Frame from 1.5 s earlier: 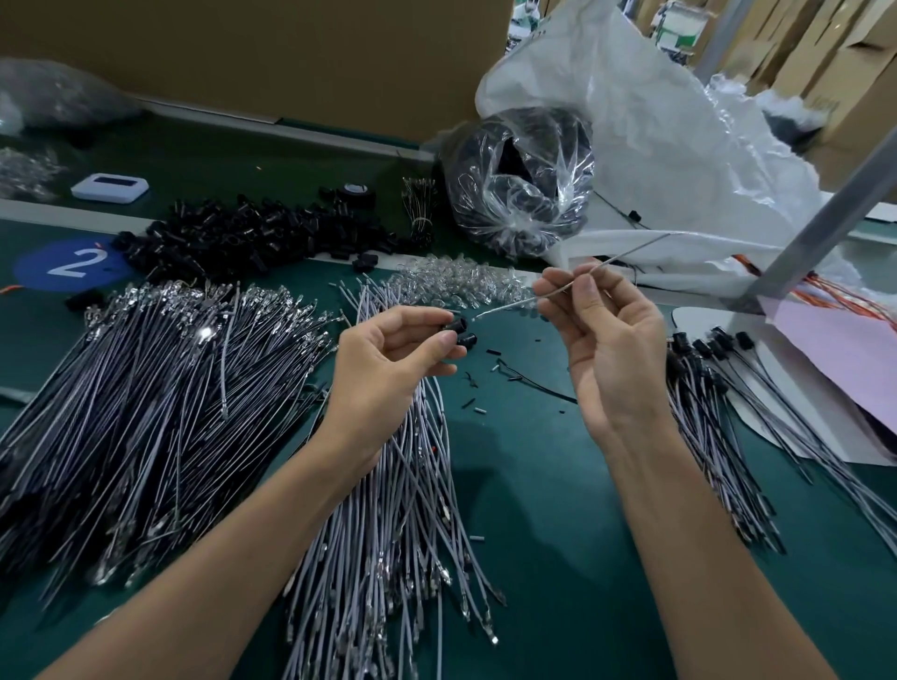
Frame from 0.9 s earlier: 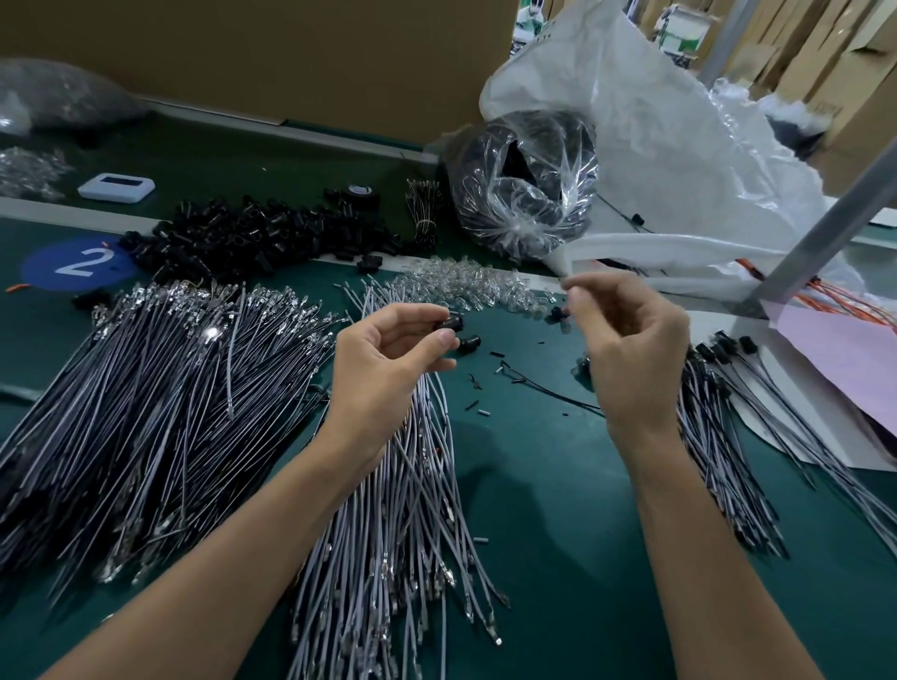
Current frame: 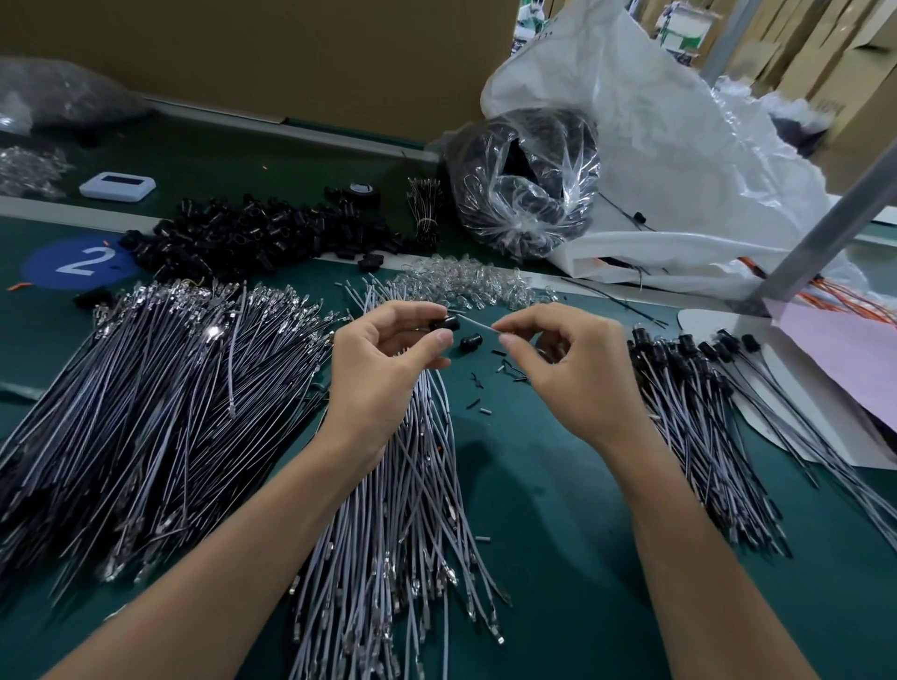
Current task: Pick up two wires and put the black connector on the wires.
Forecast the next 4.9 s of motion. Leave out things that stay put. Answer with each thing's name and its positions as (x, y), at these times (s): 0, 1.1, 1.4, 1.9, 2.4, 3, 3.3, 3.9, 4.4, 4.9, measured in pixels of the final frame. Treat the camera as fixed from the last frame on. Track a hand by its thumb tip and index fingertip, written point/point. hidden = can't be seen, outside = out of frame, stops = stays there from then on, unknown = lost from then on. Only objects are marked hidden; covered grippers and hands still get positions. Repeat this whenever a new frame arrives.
black connector: (444, 324) (457, 338) (463, 345) (471, 344) (470, 342) (467, 346) (466, 341) (447, 330) (430, 318) (424, 309)
grey wire: (488, 327) (482, 341) (484, 342) hidden hidden (445, 337) (442, 329) (474, 346) (461, 328) (445, 310)
black wire: (512, 372) hidden hidden hidden hidden hidden hidden (535, 390) (520, 331) (521, 332)
left hand: (451, 336)/(447, 314) (463, 350)/(465, 319) (471, 359)/(475, 332) (477, 361)/(476, 327) (477, 359)/(466, 321) (474, 359)/(454, 319) (469, 357)/(458, 330) (439, 322)/(445, 311) (417, 314)/(429, 299) (414, 308)/(408, 301)
right hand: (503, 338)/(496, 334) (497, 340)/(491, 339) (494, 339)/(491, 341) (491, 338)/(489, 349) (490, 327)/(489, 361) (487, 344)/(482, 355) (482, 356)/(478, 325) (553, 387)/(545, 388) (519, 332)/(504, 328) (506, 319)/(505, 320)

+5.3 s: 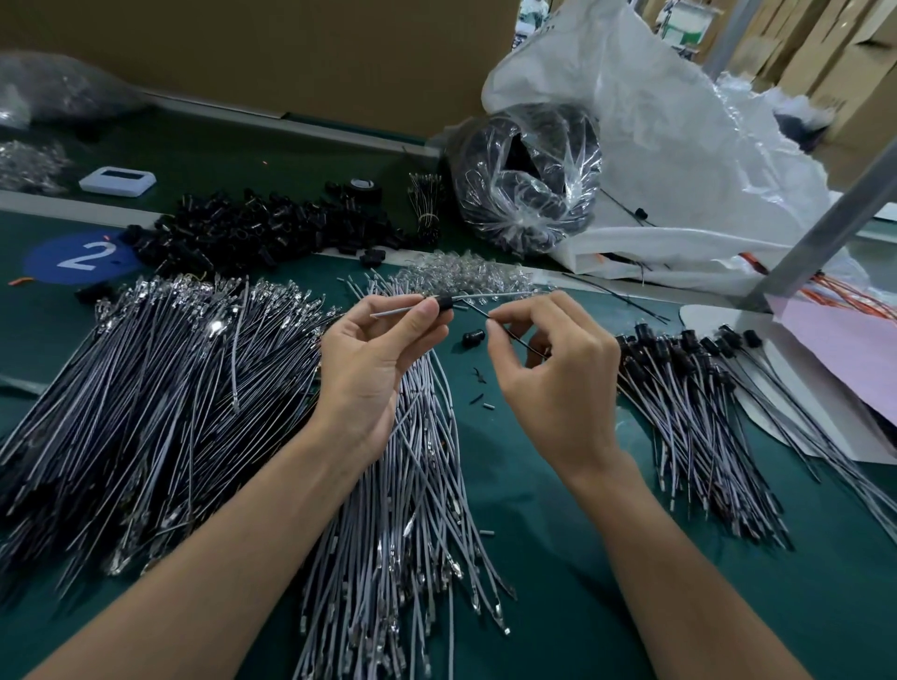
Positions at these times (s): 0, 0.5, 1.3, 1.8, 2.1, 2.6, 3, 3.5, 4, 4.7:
black connector: (442, 301) (443, 304) (458, 317) (461, 319) (464, 323) (473, 329) (460, 326) stops
grey wire: (460, 299) (461, 301) (425, 307) (428, 313) (428, 316) (437, 332) (427, 324) stops
black wire: (512, 334) (516, 335) (526, 337) (528, 346) hidden hidden hidden (483, 331) (484, 333) hidden
left hand: (433, 309)/(423, 302) (433, 309)/(425, 300) (451, 316)/(446, 306) (472, 335)/(467, 308) (473, 334)/(470, 313) (485, 345)/(476, 324) (469, 338)/(463, 320) (469, 334)/(468, 325) stops
right hand: (498, 320)/(500, 322) (499, 317)/(500, 321) (495, 327)/(491, 327) (490, 328)/(490, 332) (487, 325)/(485, 330) (494, 322)/(489, 330) (479, 334)/(477, 319) (497, 329)/(495, 316) (495, 327)/(492, 323) (496, 327)/(493, 327)

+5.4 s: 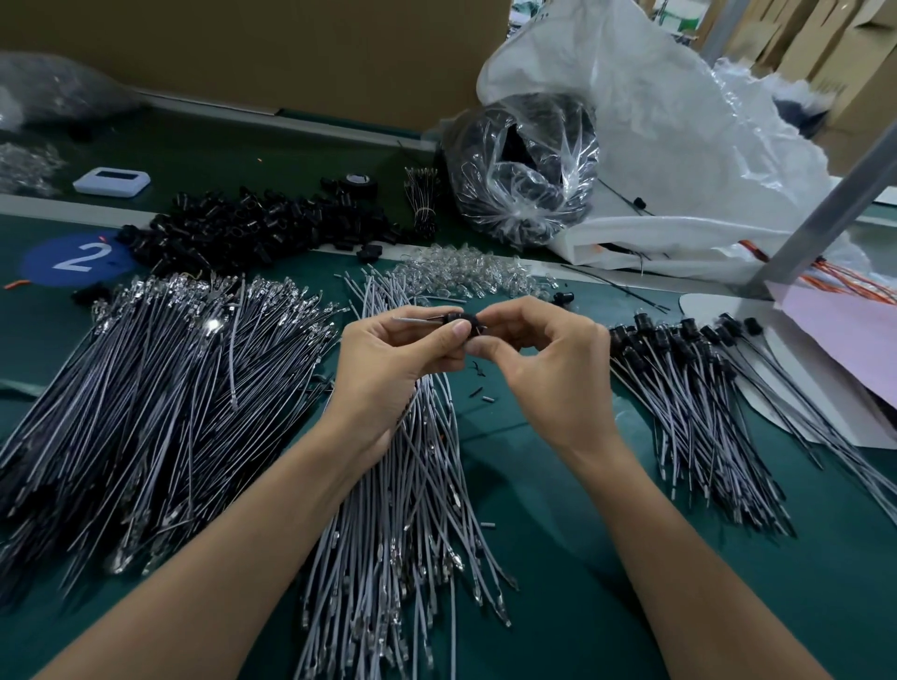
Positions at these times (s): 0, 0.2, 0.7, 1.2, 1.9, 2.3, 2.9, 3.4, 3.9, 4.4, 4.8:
black connector: (461, 322) (466, 320) (478, 330) (511, 317) (559, 286) (560, 285) (609, 286) (637, 287) (484, 323) (450, 303) (450, 307)
grey wire: (423, 320) (428, 319) (451, 322) (471, 325) (508, 304) (504, 304) (551, 319) (568, 335) (534, 420) (492, 389) (485, 381)
black wire: hidden hidden hidden (468, 307) (483, 315) (507, 298) (554, 312) (583, 319) (531, 413) (485, 396) (491, 393)
left hand: (469, 330)/(466, 315) (467, 325)/(471, 315) (461, 331)/(464, 327) (409, 300)/(415, 302) (436, 283)/(442, 281) (455, 328)/(450, 306) (486, 364)/(491, 360) (479, 341)/(463, 375) (483, 323)/(497, 328) (463, 315)/(465, 298) (467, 315)/(463, 310)
right hand: (468, 335)/(476, 321) (465, 331)/(480, 316) (484, 336)/(478, 316) (513, 324)/(512, 303) (571, 294)/(563, 282) (570, 282)/(566, 284) (616, 272)/(603, 277) (648, 269)/(636, 280) (493, 308)/(486, 324) (454, 354)/(447, 353) (454, 338)/(464, 319)

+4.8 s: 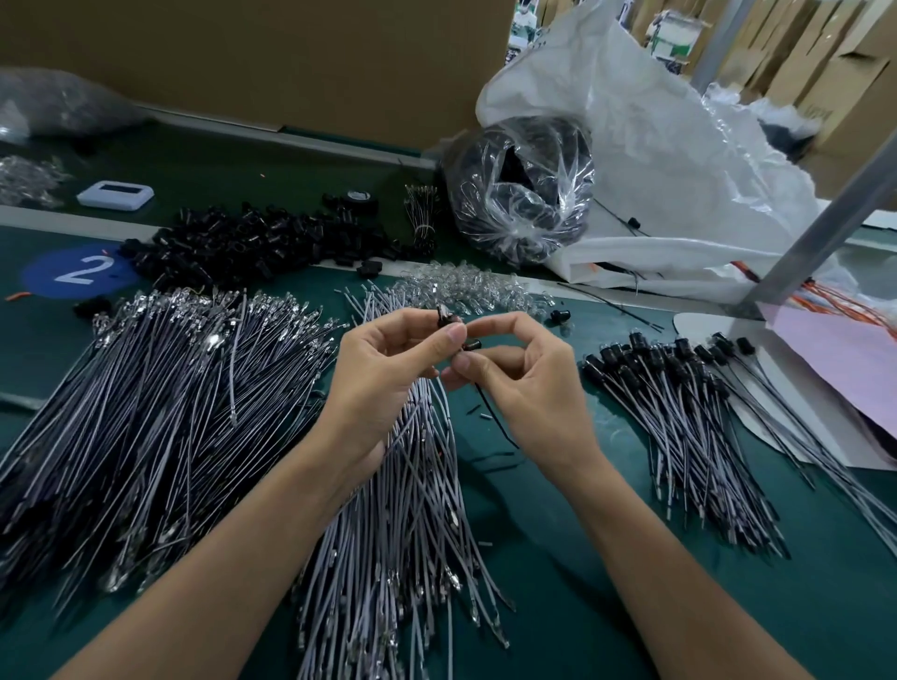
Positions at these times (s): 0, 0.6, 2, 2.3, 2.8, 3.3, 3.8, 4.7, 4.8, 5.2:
black connector: (450, 325) (450, 338) (464, 333) (459, 336) (455, 337) (453, 344) (466, 326) (454, 306) (450, 305) (405, 301)
grey wire: (484, 398) (476, 397) (442, 318) hidden hidden hidden hidden (464, 349) (461, 349) (420, 359)
black wire: (489, 409) (482, 410) (447, 315) hidden hidden hidden hidden hidden hidden (439, 395)
left hand: (467, 333)/(462, 328) (462, 327)/(466, 319) (433, 311)/(439, 305) (445, 320)/(450, 311) (450, 317)/(452, 309) (447, 327)/(452, 319) (482, 345)/(487, 318) (468, 324)/(478, 302) (467, 324)/(474, 302) (413, 302)/(424, 298)
right hand: (453, 355)/(464, 336) (448, 359)/(449, 360) (472, 348)/(484, 360) (465, 352)/(478, 361) (462, 358)/(473, 367) (453, 358)/(451, 357) (465, 341)/(457, 343) (452, 355)/(447, 363) (451, 357)/(448, 366) (455, 333)/(436, 353)

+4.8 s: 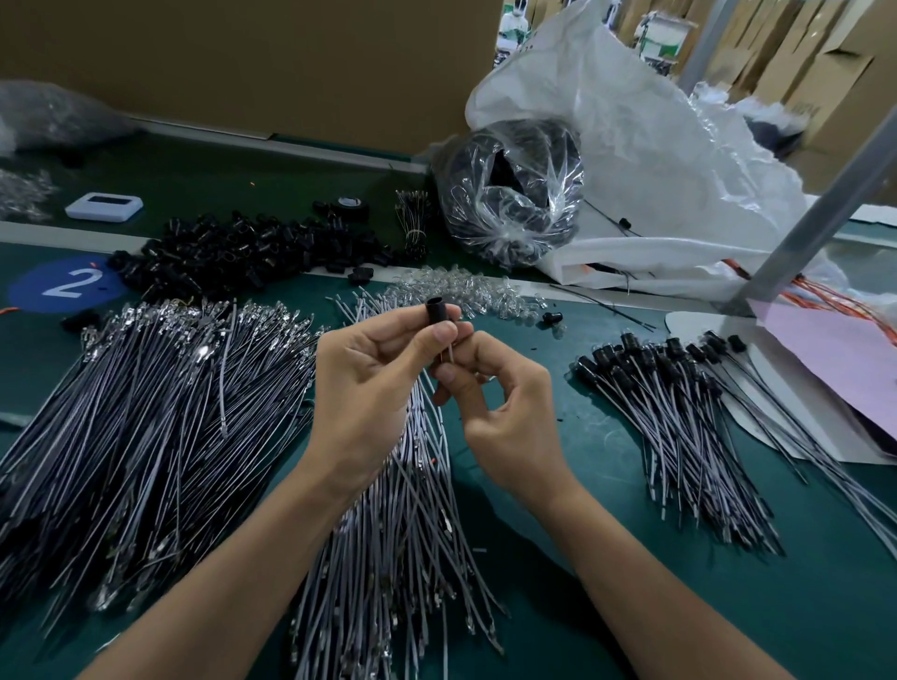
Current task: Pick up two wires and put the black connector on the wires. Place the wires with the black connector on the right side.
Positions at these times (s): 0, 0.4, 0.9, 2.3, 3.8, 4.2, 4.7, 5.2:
black connector: (436, 311) (391, 307) (413, 330) (455, 354) (736, 292) hidden hidden hidden
grey wire: (448, 355) (408, 366) (402, 395) hidden (760, 398) hidden hidden hidden
black wire: hidden (428, 401) hidden hidden (777, 406) hidden hidden hidden
second grey wire: hidden hidden hidden hidden hidden hidden (388, 400) (558, 383)
left hand: (453, 330)/(460, 307) (400, 309)/(411, 304) (421, 341)/(413, 328) (459, 372)/(459, 345) (365, 286)/(409, 294) (280, 276)/(341, 289) (329, 274)/(377, 302) (240, 326)/(215, 312)
right hand: (440, 363)/(436, 372) (443, 339)/(425, 359) (489, 314)/(472, 305) (473, 350)/(465, 336) (734, 286)/(704, 296) (520, 329)/(516, 333) (429, 368)/(428, 371) (551, 279)/(541, 279)

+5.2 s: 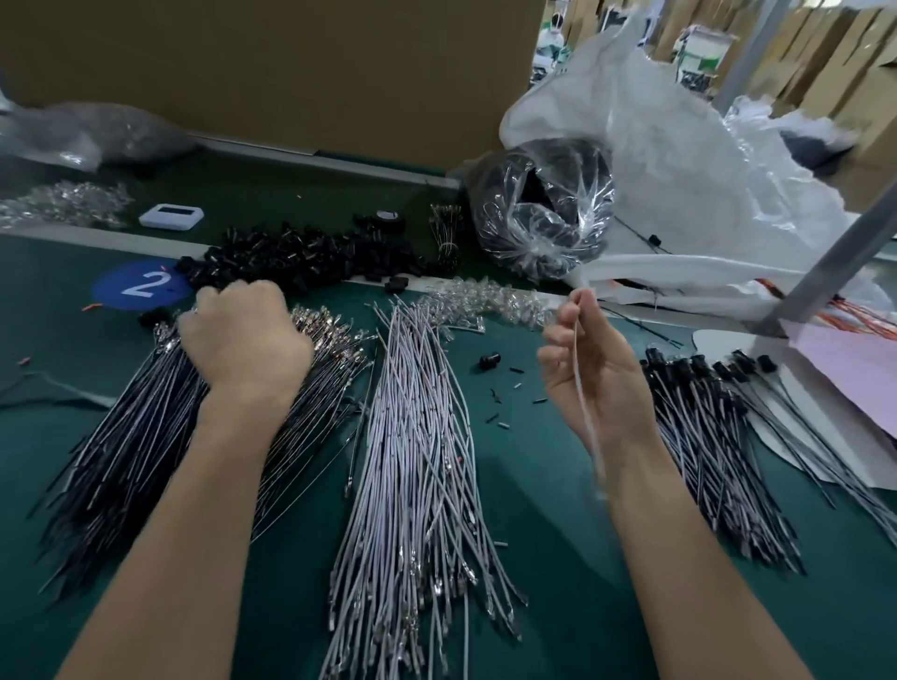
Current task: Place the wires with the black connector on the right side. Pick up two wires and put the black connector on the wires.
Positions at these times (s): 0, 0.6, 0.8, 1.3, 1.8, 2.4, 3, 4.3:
second grey wire: (583, 393) (538, 413) (508, 408) (508, 406) (520, 316) (530, 411) (526, 364) (517, 367)
second black wire: hidden hidden hidden hidden (507, 305) (547, 304) (525, 318) (517, 331)
left hand: (292, 328)/(270, 315) (341, 355)/(348, 351) (344, 348)/(345, 340) (351, 317)/(353, 305) (511, 322)/(508, 289) (513, 359)/(513, 352) (514, 376)/(515, 374) (508, 376)/(517, 380)
right hand: (579, 295)/(570, 295) (522, 324)/(518, 328) (520, 323)/(522, 335) (517, 321)/(521, 337) (536, 317)/(517, 309) (525, 310)/(504, 322) (527, 314)/(519, 316) (524, 314)/(512, 316)

